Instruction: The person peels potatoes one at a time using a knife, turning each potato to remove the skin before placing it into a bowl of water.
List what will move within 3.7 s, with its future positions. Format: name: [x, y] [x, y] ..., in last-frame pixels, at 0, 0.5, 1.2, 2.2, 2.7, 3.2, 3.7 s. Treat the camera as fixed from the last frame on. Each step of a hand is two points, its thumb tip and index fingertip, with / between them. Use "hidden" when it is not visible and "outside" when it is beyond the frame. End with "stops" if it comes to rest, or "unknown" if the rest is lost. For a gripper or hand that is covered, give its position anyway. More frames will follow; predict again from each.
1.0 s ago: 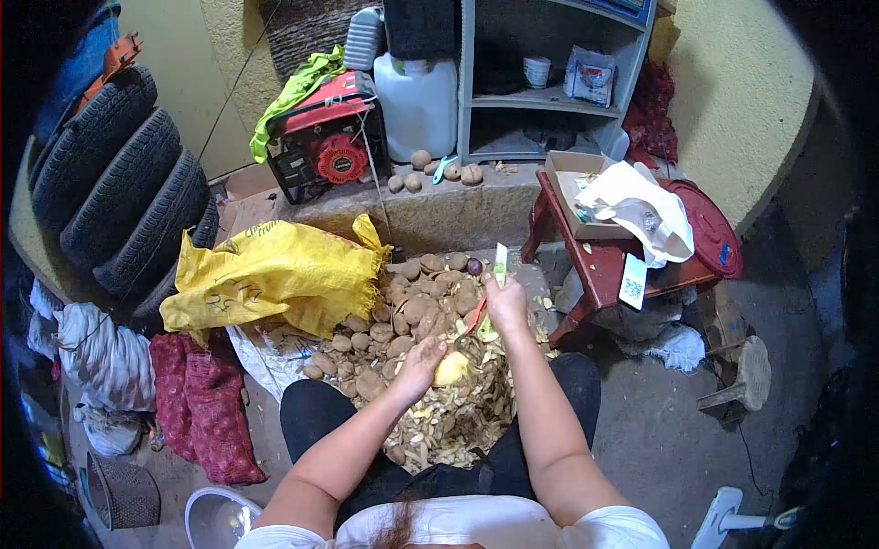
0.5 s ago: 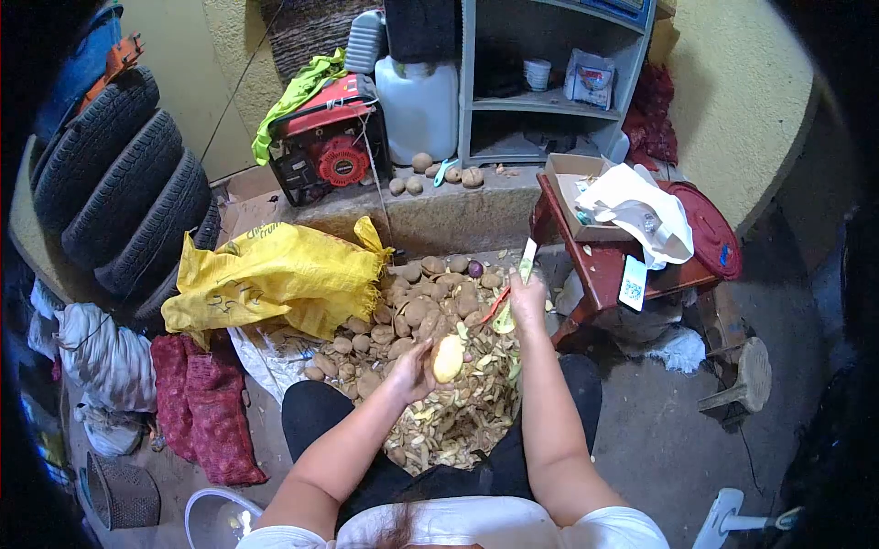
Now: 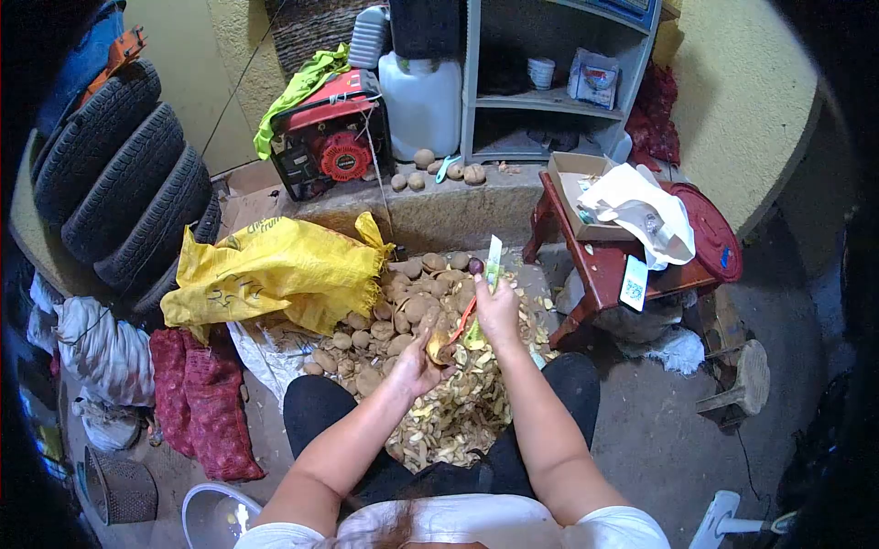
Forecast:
green-handled knife: [492, 266] [482, 271] [528, 264] [490, 272] [532, 272] [536, 269] [522, 280]
orange vegetable peeler: [464, 320] [453, 332] [493, 305] [458, 330] [498, 307] [501, 304] [491, 311]
right hand: [480, 277]/[484, 291] [469, 284]/[477, 296] [514, 269]/[514, 280] [477, 284]/[483, 296] [520, 276]/[523, 288] [523, 270]/[524, 281] [512, 282]/[513, 294]

